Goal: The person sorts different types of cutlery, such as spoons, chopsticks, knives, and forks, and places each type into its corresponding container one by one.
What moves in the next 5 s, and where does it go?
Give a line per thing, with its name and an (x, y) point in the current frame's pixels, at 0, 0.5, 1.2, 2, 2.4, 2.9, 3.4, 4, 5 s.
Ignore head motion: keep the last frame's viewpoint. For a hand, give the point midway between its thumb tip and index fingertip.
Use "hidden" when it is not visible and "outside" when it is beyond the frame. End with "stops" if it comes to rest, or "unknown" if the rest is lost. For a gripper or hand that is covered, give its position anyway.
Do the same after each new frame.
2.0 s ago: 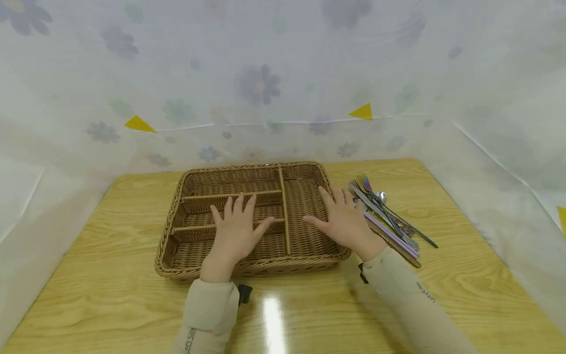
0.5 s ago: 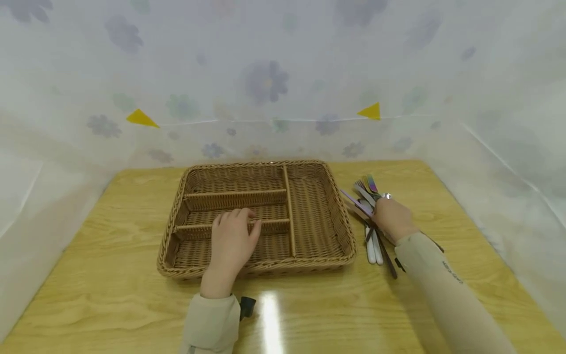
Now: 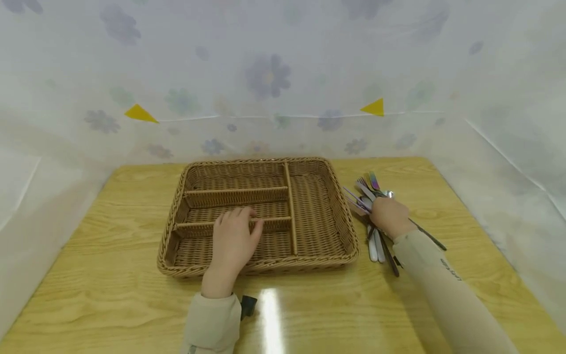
purple chopstick: (371, 211) (370, 210) (373, 211) (381, 212) (373, 205) (361, 210) (333, 200) (315, 205) (257, 190)
left hand: (263, 219) (262, 220) (262, 220) (263, 220) (263, 221) (265, 221) (277, 224) (276, 229) (212, 201)
right hand: (379, 218) (377, 219) (377, 219) (376, 203) (373, 193) (362, 195) (340, 195) (321, 203) (342, 195)

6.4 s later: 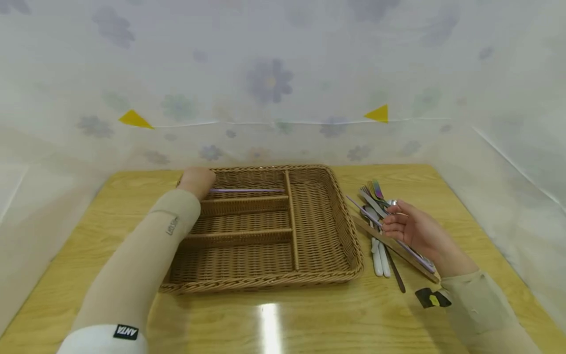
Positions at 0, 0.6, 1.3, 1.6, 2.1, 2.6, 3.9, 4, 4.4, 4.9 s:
purple chopstick: (386, 232) (386, 232) (386, 232) (384, 230) (382, 229) (382, 222) (336, 213) (328, 212) (304, 208) (296, 208)
left hand: (206, 188) (210, 191) (233, 209) (245, 237) (256, 256) (260, 261) (279, 247) (283, 247) (298, 245) (299, 244)
right hand: (395, 208) (394, 208) (391, 228) (393, 235) (391, 233) (386, 225) (335, 207) (327, 206) (305, 204) (298, 202)

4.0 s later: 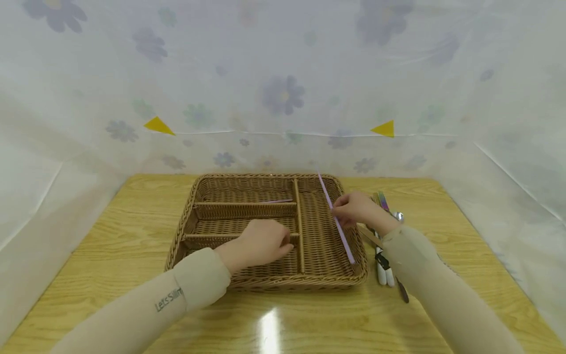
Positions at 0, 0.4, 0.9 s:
purple chopstick: (335, 215) (313, 212) (305, 211)
left hand: (291, 249) (305, 248) (306, 247)
right hand: (334, 212) (312, 210) (306, 207)

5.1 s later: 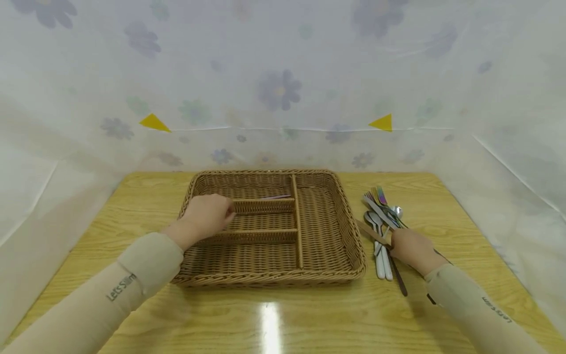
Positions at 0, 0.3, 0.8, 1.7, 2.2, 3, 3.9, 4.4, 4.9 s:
rose-gold table knife: (392, 247) (392, 246) (392, 246) (391, 234) (384, 228) (347, 215) (321, 211) (316, 212) (283, 208)
left hand: (234, 215) (234, 218) (234, 220) (235, 221) (238, 221) (254, 219) (284, 228) (281, 228) (250, 221)
right hand: (397, 255) (398, 255) (397, 254) (391, 237) (382, 221) (352, 209) (323, 206) (315, 208) (336, 199)

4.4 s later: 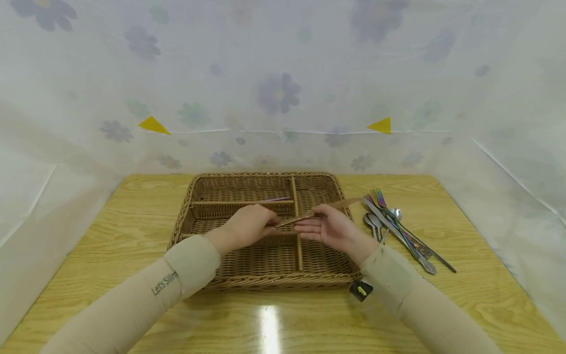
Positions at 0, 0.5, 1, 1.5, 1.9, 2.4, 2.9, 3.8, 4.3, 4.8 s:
rose-gold table knife: (316, 214) (283, 210) (249, 217) (248, 224) (247, 229) stops
silver table knife: (396, 232) (396, 232) (396, 232) (396, 232) (396, 232) (396, 232) (393, 230) (393, 231) (394, 225) (401, 203)
left hand: (280, 230) (249, 224) (217, 224) (214, 230) (213, 229) (213, 227) (219, 219) (227, 226) stops
right hand: (314, 211) (335, 201) (372, 198) (401, 198) (401, 201) (399, 202) (396, 238) (397, 237) (396, 234) (401, 210)

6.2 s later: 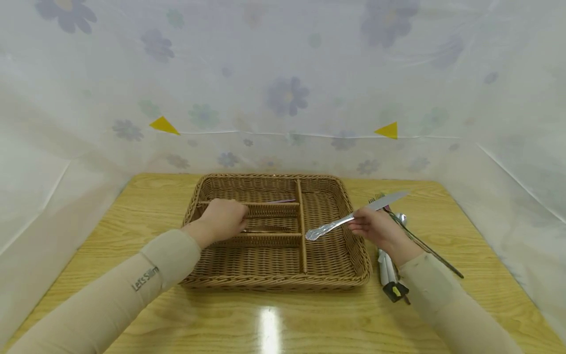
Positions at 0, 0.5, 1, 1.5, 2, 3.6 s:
silver table knife: (357, 214) (338, 217) (316, 218) (305, 216) (264, 214) hidden
left hand: (245, 224) (259, 226) (277, 235) (266, 230) (231, 223) unknown
right hand: (355, 215) (339, 215) (316, 216) (312, 219) (344, 211) (409, 202)

